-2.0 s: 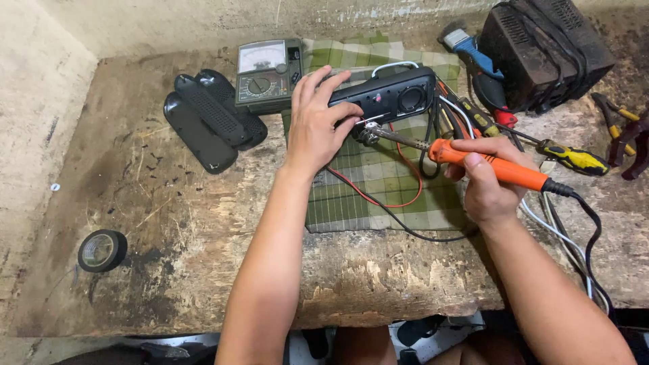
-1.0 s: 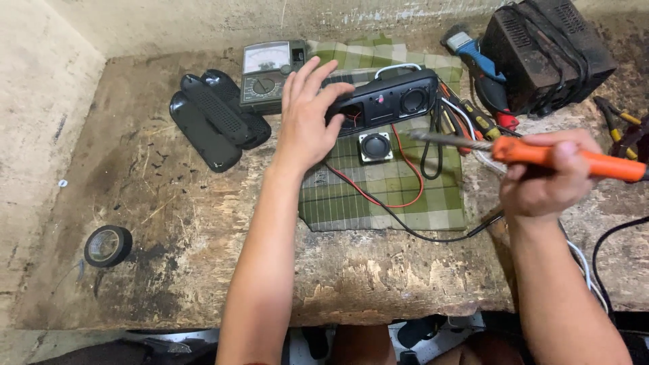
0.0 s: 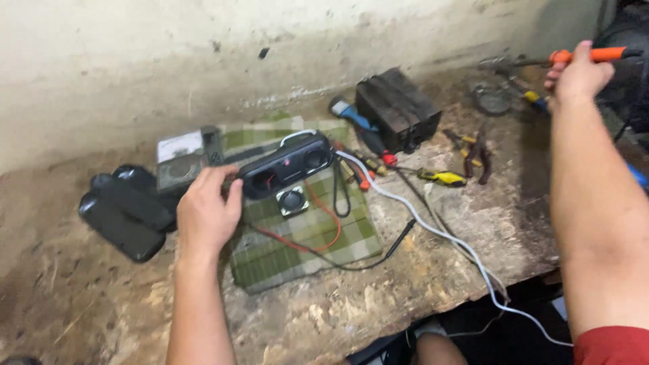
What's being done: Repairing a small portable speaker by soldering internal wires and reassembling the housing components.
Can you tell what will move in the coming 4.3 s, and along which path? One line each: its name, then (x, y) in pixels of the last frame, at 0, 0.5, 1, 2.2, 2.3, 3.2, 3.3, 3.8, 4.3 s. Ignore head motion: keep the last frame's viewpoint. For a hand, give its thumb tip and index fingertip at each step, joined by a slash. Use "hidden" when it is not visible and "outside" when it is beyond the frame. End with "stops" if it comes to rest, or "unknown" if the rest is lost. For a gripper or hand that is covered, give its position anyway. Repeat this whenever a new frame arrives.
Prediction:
orange soldering iron: (578, 57) (519, 94) (519, 94) hidden hidden hidden hidden hidden hidden
red multimeter probe with lead: hidden hidden hidden hidden hidden (306, 202) (294, 197) (283, 185) (311, 176)
black multimeter probe with lead: (402, 236) (402, 236) (402, 236) (402, 236) (402, 236) (396, 245) (389, 227) (325, 202) hidden
white cable: (426, 225) (426, 225) (426, 225) (443, 230) (447, 233) (455, 238) (455, 238) (402, 201) (402, 201)
left hand: (236, 182)/(236, 171) (238, 183)/(242, 174) (229, 175)/(230, 168) (220, 164)/(221, 165) (309, 204)/(302, 196) (346, 252)/(334, 232) (338, 241)/(320, 216) (297, 218)/(260, 186) (305, 199)/(295, 208)
right hand: (591, 40)/(582, 57) (442, 110)/(439, 111) (359, 162)/(350, 154) (356, 162)/(363, 164) (362, 162)/(366, 164) (370, 148)/(370, 156) (367, 152)/(368, 159) (335, 170)/(330, 150) (321, 166)/(292, 131)

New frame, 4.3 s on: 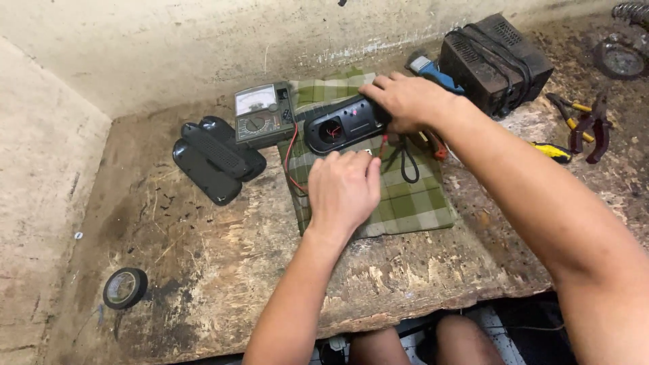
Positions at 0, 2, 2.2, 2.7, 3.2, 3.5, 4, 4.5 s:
red multimeter probe with lead: (383, 142) (386, 120) (396, 133) (290, 143) (304, 157) (303, 182) (285, 184) (284, 184)
black multimeter probe with lead: hidden (384, 129) (386, 138) (393, 164) (383, 135) stops
right hand: (395, 132)/(368, 93) (393, 119)/(384, 114) (397, 116)/(383, 110) (379, 148)/(367, 106) (367, 128)/(358, 112) (373, 127)/(361, 109) (371, 130)/(358, 112) (370, 130)/(355, 115)

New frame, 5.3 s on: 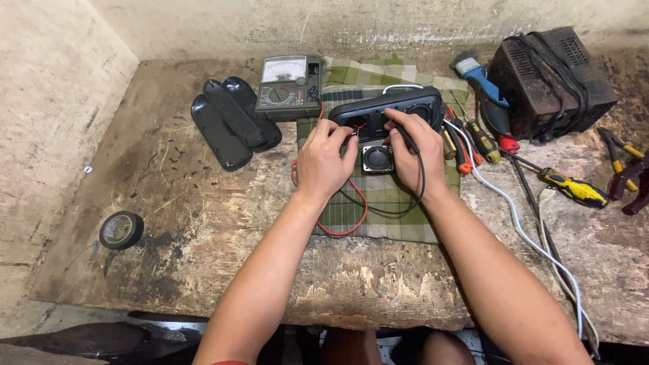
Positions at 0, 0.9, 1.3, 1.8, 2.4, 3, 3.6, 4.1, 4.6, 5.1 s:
red multimeter probe with lead: (295, 164) (297, 165) hidden hidden hidden hidden (326, 156) (345, 161) (351, 165) (352, 165)
black multimeter probe with lead: (408, 138) (407, 147) (388, 145) (386, 139) (394, 136) (420, 146) (396, 163) (402, 152) (401, 150) (413, 149)
left hand: (354, 137)/(351, 135) (353, 136)/(352, 134) (352, 137)/(352, 135) (352, 138)/(352, 136) (351, 138)/(351, 135) (331, 130)/(324, 112) (329, 134)/(341, 117) (367, 156)/(372, 147) (370, 158)/(366, 154) (368, 156)/(368, 151)
right hand: (396, 129)/(384, 111) (390, 130)/(387, 113) (370, 139)/(366, 126) (372, 135)/(370, 122) (380, 128)/(380, 114) (397, 133)/(391, 125) (381, 167)/(372, 154) (384, 153)/(379, 142) (384, 152)/(379, 140) (396, 147)/(394, 130)

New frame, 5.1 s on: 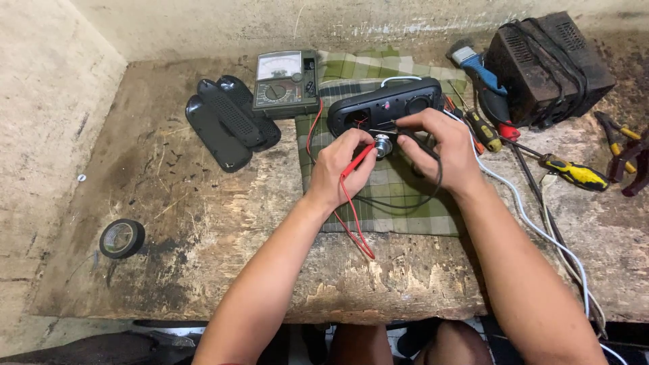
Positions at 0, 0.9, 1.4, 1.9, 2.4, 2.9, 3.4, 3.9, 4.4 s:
small square speaker driver: (382, 145) (382, 145) (382, 144) (382, 145) (381, 145) (382, 144) (381, 144) (386, 147) (415, 116)
red multimeter probe with lead: (357, 160) (356, 159) (357, 160) (358, 160) (357, 161) (356, 161) (357, 163) (366, 159) (385, 189)
black multimeter probe with lead: (418, 141) (422, 148) (423, 149) (423, 150) (422, 151) (422, 150) (420, 152) (422, 157) (422, 157)
left hand: (372, 150)/(372, 145) (372, 149)/(372, 144) (373, 149)/(371, 143) (372, 150)/(372, 144) (372, 149)/(372, 143) (372, 150)/(371, 144) (371, 151)/(371, 144) (376, 150)/(376, 143) (388, 178)/(402, 173)
right hand: (401, 140)/(398, 123) (403, 145)/(398, 137) (402, 144)/(397, 137) (402, 146)/(397, 140) (400, 146)/(396, 139) (399, 143)/(395, 137) (398, 143)/(394, 136) (428, 134)/(422, 124) (412, 137)/(421, 109)

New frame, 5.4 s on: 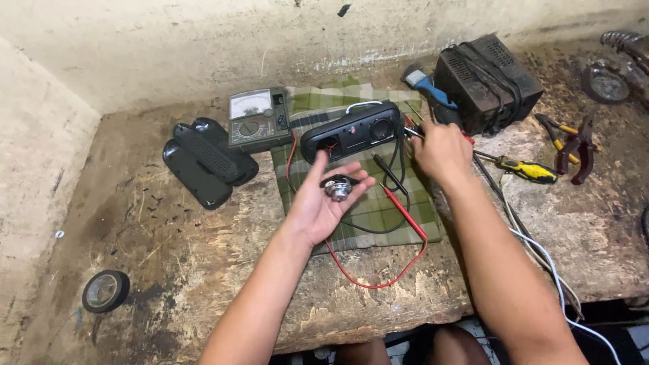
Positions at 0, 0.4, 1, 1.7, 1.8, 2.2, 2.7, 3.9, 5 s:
small square speaker driver: (339, 188) (347, 182) (332, 172) (330, 178) (329, 178) (336, 180) stops
black and orange screwdriver: hidden (419, 123) (403, 142) (379, 171) (381, 175) stops
left hand: (322, 153)/(359, 164) (329, 156)/(372, 171) (318, 157)/(326, 160) (312, 155)/(331, 170) stops
right hand: (418, 142)/(422, 134) (420, 138)/(427, 123) (368, 164)/(359, 153) (347, 183)/(340, 180) (348, 181)/(340, 176) (349, 180)/(349, 172) (351, 177)/(354, 169) (351, 174)/(354, 168) (348, 180)/(349, 174)

